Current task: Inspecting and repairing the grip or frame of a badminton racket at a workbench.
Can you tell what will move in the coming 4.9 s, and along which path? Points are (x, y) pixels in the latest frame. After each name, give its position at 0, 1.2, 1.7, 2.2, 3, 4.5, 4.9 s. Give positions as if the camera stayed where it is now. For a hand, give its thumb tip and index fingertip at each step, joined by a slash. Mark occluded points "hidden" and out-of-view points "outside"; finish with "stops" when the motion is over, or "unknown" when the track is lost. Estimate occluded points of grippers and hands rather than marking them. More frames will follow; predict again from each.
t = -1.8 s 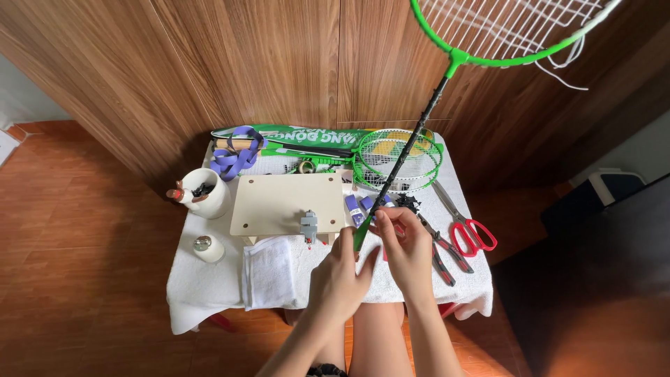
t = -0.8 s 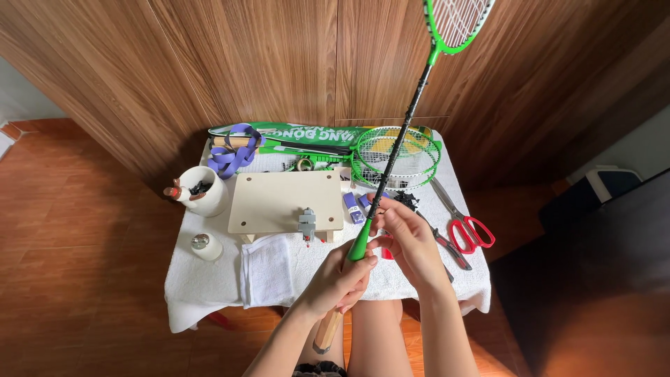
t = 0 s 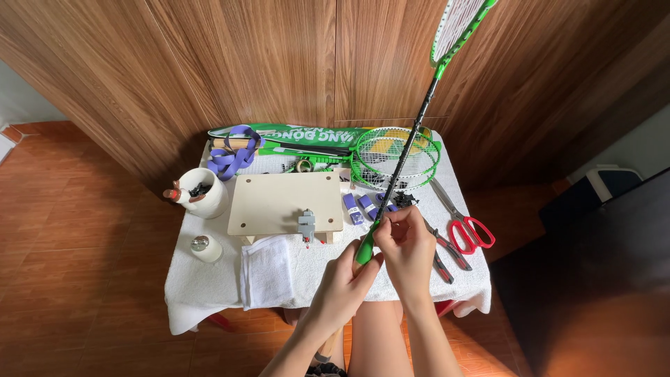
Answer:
green badminton racket with broken strings and bare wooden handle: (421, 115) (417, 114) (409, 119) (402, 121) (428, 131) (447, 154) (412, 112)
left hand: (377, 261)/(377, 253) (382, 264)/(386, 270) (386, 264)/(377, 278) (379, 252)/(360, 285) (373, 256)/(353, 257) (363, 254)/(349, 250) (374, 256)/(372, 251)
right hand: (380, 223)/(385, 222) (388, 225)/(390, 209) (395, 214)/(399, 211) (382, 221)/(375, 202) (387, 223)/(375, 204) (370, 183)/(355, 157) (416, 197)/(397, 189)

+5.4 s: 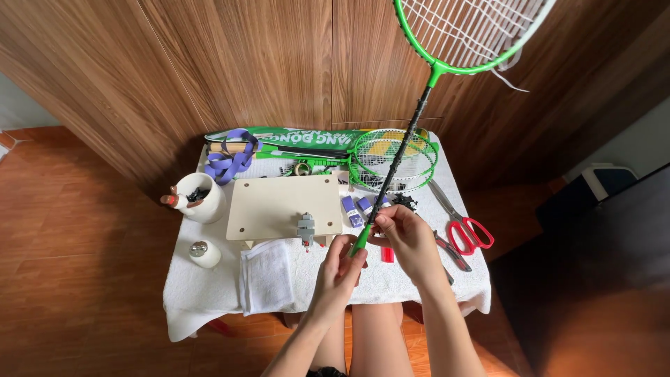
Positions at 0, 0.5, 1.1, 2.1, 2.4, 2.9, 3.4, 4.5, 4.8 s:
green badminton racket with broken strings and bare wooden handle: (414, 124) (406, 120) (335, 104) (347, 109) (347, 111) (362, 105) (366, 89) (343, 111) (328, 120)
strip of black tape: (375, 220) (369, 217) (345, 208) (349, 207) (349, 211) (356, 208) (354, 202) (352, 208) (335, 211)
left hand: (367, 251)/(368, 248) (368, 245)/(358, 247) (359, 233)/(355, 231) (340, 203)/(351, 204) (344, 208)/(355, 210) (350, 216)/(357, 214) (334, 200)/(357, 202) (345, 208)/(354, 199) (326, 210)/(338, 203)
right hand: (379, 217)/(373, 221) (373, 223)/(372, 222) (345, 274)/(357, 229) (372, 272)/(342, 280) (335, 277)/(351, 263) (378, 273)/(359, 297) (381, 258)/(358, 260) (352, 278)/(359, 263) (371, 267)/(331, 270)

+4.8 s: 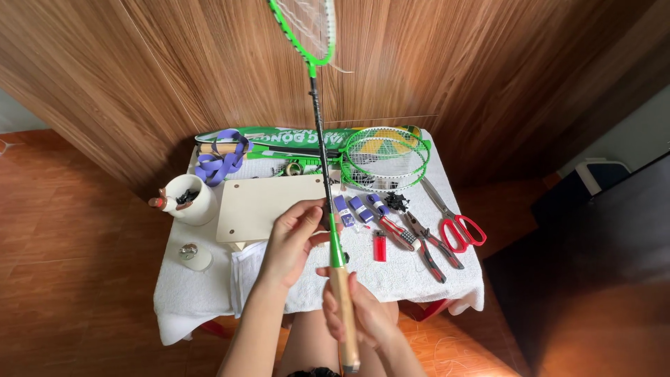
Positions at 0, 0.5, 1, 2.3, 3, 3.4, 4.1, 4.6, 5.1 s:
green badminton racket with broken strings and bare wooden handle: (318, 120) (323, 114) (348, 109) (339, 115) (320, 123) (335, 116) (325, 107) (350, 99) (381, 111)
strip of black tape: (326, 212) (332, 218) (330, 215) (337, 210) (341, 215) (342, 219) (337, 210) (343, 208) (361, 207)
left hand: (317, 211)/(329, 204) (319, 209)/(330, 211) (305, 223)/(296, 199) (326, 220)/(323, 213) (350, 223)/(347, 209) (335, 215)/(343, 209) (326, 202)/(335, 200) (332, 194)/(342, 196) (351, 207)/(362, 206)
right hand: (363, 268)/(323, 271) (366, 272)/(337, 266) (384, 264)/(351, 265) (383, 264)/(347, 269) (374, 266)/(337, 272) (356, 294)/(354, 275) (358, 265)/(347, 251) (354, 271)/(355, 254) (361, 281)/(349, 267)

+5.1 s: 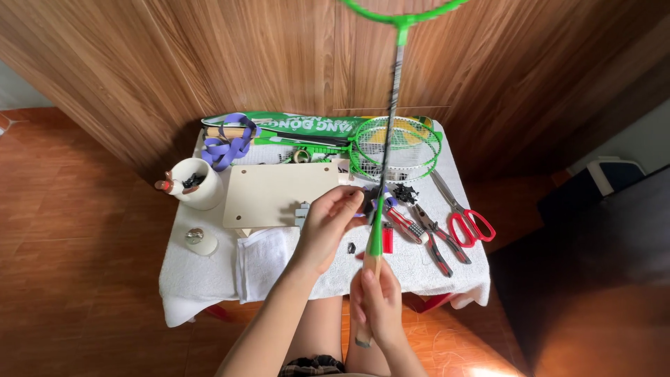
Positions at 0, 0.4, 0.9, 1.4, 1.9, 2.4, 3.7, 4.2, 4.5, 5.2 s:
green badminton racket with broken strings and bare wooden handle: (394, 99) (353, 88) (365, 66) (356, 96) (351, 98) (377, 104) (387, 98) (373, 100) stops
strip of black tape: (370, 198) (351, 204) (354, 202) (357, 204) (349, 212) (359, 220) (359, 219) (351, 211) (346, 219) (359, 221)
left hand: (360, 199)/(371, 197) (331, 204)/(341, 194) (347, 209)/(342, 192) (359, 195)/(360, 192) (343, 191)/(351, 189) (349, 202)/(361, 193) (355, 247)/(368, 201) (341, 221)/(346, 196) (358, 230)/(364, 210) (359, 228)/(368, 207)
right hand: (367, 273)/(354, 259) (362, 271)/(353, 257) (355, 274)/(359, 256) (367, 260)/(370, 250) (363, 266)/(365, 259) (384, 261)/(371, 259) (382, 269)/(367, 267) (377, 270)/(361, 264) (371, 271)/(365, 270) (373, 274)/(364, 273)

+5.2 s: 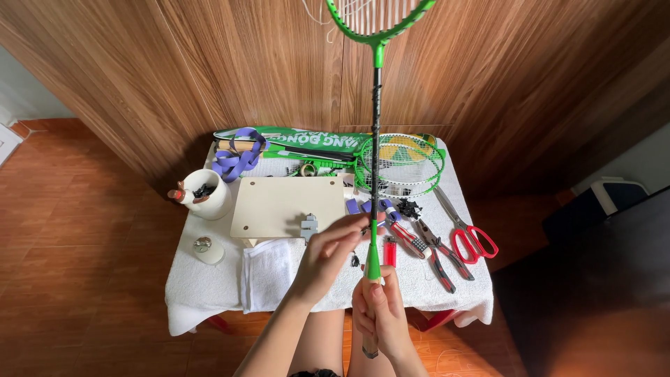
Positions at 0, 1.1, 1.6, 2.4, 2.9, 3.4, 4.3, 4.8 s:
green badminton racket with broken strings and bare wooden handle: (376, 117) (350, 122) (361, 125) (377, 126) (353, 126) (350, 120) (360, 125) (364, 133)
strip of black tape: (364, 230) (351, 225) (354, 216) (366, 213) (361, 209) (353, 209) (356, 209) (359, 213)
left hand: (364, 237)/(374, 217) (349, 210)/(353, 205) (347, 211)/(355, 206) (362, 228)/(365, 204) (356, 218)/(359, 206) (348, 205)/(342, 188) (346, 208)/(336, 201) (344, 212)/(335, 208)
right hand: (377, 284)/(368, 283) (381, 272)/(354, 270) (370, 281)/(360, 277) (398, 282)/(370, 295) (392, 284)/(353, 291) (360, 281)/(363, 273) (389, 275)/(360, 261) (383, 283)/(365, 267)

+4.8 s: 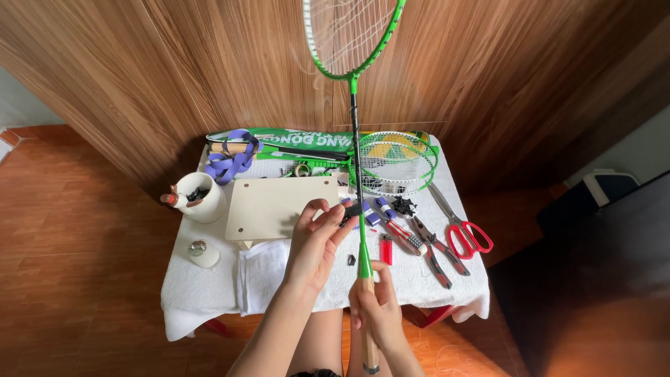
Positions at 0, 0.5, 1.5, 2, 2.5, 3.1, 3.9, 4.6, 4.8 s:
green badminton racket with broken strings and bare wooden handle: (355, 131) (351, 120) (340, 136) (334, 145) (343, 135) (349, 131) (343, 131) (333, 129) (334, 129)
strip of black tape: (352, 210) (347, 204) (358, 215) (349, 230) (334, 218) (344, 212) (343, 209) (338, 208) (334, 209)
left hand: (337, 210)/(328, 207) (332, 207)/(323, 213) (341, 210)/(348, 191) (352, 233)/(354, 240) (361, 218)/(358, 216) (343, 206)/(347, 199) (332, 207)/(346, 202) (327, 202)/(334, 186) (323, 204)/(328, 189)
right hand: (377, 280)/(360, 265) (372, 258)/(362, 252) (375, 275)/(348, 290) (362, 295)/(363, 324) (394, 292)/(351, 276) (343, 282)/(357, 264) (382, 274)/(353, 271) (379, 260)/(359, 257) (376, 261)/(347, 268)

